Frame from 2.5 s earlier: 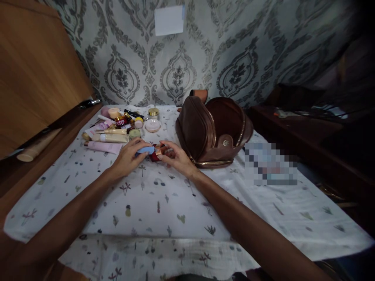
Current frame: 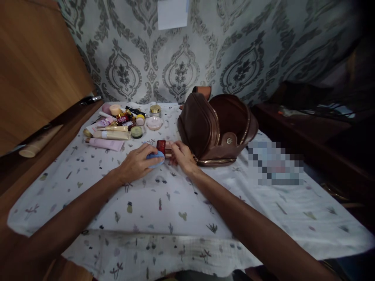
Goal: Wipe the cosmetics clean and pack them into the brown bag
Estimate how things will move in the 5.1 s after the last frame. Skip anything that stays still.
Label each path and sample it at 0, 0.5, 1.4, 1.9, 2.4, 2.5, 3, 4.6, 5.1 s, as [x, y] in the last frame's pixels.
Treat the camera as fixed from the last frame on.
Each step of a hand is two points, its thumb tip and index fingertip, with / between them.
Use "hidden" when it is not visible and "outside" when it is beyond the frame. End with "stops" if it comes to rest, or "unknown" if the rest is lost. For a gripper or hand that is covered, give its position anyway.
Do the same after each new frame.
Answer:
blue cloth: [156, 156] [147, 152] [147, 161] [144, 152] [155, 152] [156, 153] [138, 159] stops
red jar with rose-gold lid: [165, 148] [164, 150] [160, 146] [159, 156] [164, 158] [165, 157] [157, 156] hidden hidden
brown leather bag: [216, 130] [216, 130] [216, 130] [216, 130] [216, 130] [216, 130] [216, 130] [224, 127] [226, 128]
left hand: [156, 162]/[162, 161] [151, 149]/[152, 145] [154, 151]/[152, 148] [150, 147]/[149, 144] [154, 157]/[161, 154] [151, 161]/[160, 162] [143, 155]/[148, 151] [206, 143]/[224, 130] [206, 143]/[225, 129]
right hand: [167, 140]/[168, 149] [167, 141]/[164, 148] [159, 152]/[164, 135] [156, 164]/[155, 147] [154, 164]/[157, 151] [154, 164]/[158, 152] [150, 165]/[154, 152] unknown

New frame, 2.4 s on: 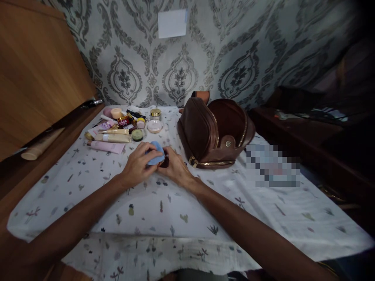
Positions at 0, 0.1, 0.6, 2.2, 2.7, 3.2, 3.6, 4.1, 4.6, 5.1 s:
blue cloth: [156, 155] [157, 155] [139, 161] stops
brown leather bag: [215, 133] [215, 133] [215, 133] [223, 131] [225, 131] [232, 132] [217, 134] [219, 133] [212, 136] [214, 136]
left hand: [156, 159]/[162, 156] [153, 164]/[162, 164] [145, 158]/[149, 153] [205, 146]/[222, 133] [206, 145]/[224, 132] [212, 136]/[224, 119] [206, 103]/[196, 105] [194, 94]/[192, 96] unknown

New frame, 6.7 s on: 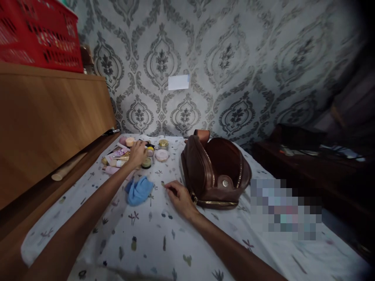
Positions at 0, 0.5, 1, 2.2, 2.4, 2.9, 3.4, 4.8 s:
blue cloth: [139, 190] [139, 190] [139, 190] [139, 190] [139, 190] [141, 194] [155, 167] [164, 178]
frosted jar with gold lid: [163, 144] [167, 145] [170, 147] [165, 174] [163, 175] [158, 179] [159, 182] [164, 188]
left hand: [146, 148]/[148, 145] [170, 144]/[166, 140] [171, 151]/[175, 144] [169, 164]/[164, 159] [164, 161]/[161, 166] [153, 172]/[150, 176] [158, 173]/[160, 170] [165, 175]/[164, 181]
right hand: [169, 190]/[163, 189] [169, 192]/[163, 189] [169, 192]/[163, 190] [171, 187]/[168, 179] [171, 188]/[169, 178] [164, 192]/[165, 176] [162, 194]/[162, 178] [156, 198]/[163, 178]

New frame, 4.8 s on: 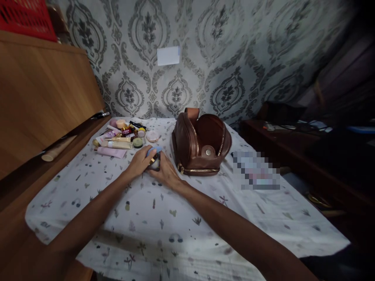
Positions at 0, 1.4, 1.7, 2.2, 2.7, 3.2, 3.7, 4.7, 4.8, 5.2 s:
blue cloth: [154, 152] [154, 155] [148, 158] [147, 159] [146, 159] [146, 159] [147, 158] [137, 164] [137, 163] [142, 163]
left hand: [155, 149]/[154, 155] [158, 161]/[160, 151] [149, 164]/[155, 156] [156, 158]/[155, 154] [154, 161]/[151, 153] [153, 166]/[154, 151] [152, 156]/[154, 152] [142, 161]/[143, 159] [142, 161]/[145, 157] [138, 168]/[146, 161]

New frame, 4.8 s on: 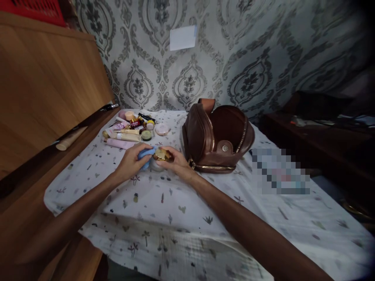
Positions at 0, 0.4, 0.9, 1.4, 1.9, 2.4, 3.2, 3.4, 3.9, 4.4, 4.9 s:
blue cloth: [146, 156] [151, 157] [161, 154] [144, 155] [148, 153] [147, 153] [156, 150] [152, 149] [155, 149] [157, 152] [156, 155]
frosted jar with gold lid: [161, 158] [161, 159] [168, 156] [161, 156] [163, 154] [161, 155] [165, 152] stops
left hand: [152, 154]/[154, 150] [147, 161]/[155, 154] [155, 162]/[167, 154] [137, 160]/[146, 143] [153, 156]/[152, 146] [149, 153]/[151, 148] [159, 154]/[163, 149] [153, 151]/[157, 145] [155, 153]/[159, 150] [159, 156]/[164, 151] [156, 158]/[162, 156]
right hand: [156, 162]/[158, 149] [159, 161]/[158, 149] [164, 155]/[160, 150] [164, 152]/[162, 147] [164, 154]/[162, 145] [163, 152]/[164, 148] [164, 155]/[164, 145] [163, 158]/[165, 145] [163, 155]/[170, 149] stops

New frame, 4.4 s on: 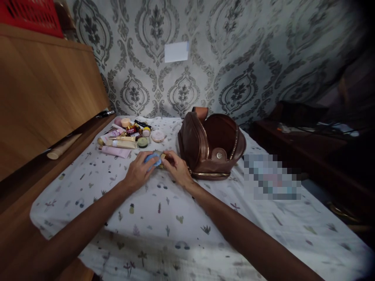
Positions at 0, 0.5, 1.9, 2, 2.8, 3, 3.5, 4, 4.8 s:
blue cloth: [153, 160] [152, 163] [148, 165] [147, 163] [188, 151] [191, 148] [194, 146] [188, 147] [188, 147]
frosted jar with gold lid: [162, 159] [160, 159] [164, 157] [163, 158] [230, 122] [233, 129] [225, 138] [208, 137] [206, 136]
left hand: [155, 164]/[159, 159] [152, 167]/[157, 164] [151, 165]/[152, 162] [149, 163]/[151, 160] [182, 151]/[199, 140] [186, 154]/[209, 142] [192, 150]/[206, 145] [186, 153]/[204, 145] [186, 154]/[207, 144]
right hand: [161, 160]/[161, 154] [160, 160]/[164, 154] [169, 152]/[165, 150] [168, 152]/[162, 150] [236, 122]/[239, 113] [226, 129]/[233, 120] [211, 144]/[215, 132] [202, 144]/[204, 137] [197, 135]/[200, 135]

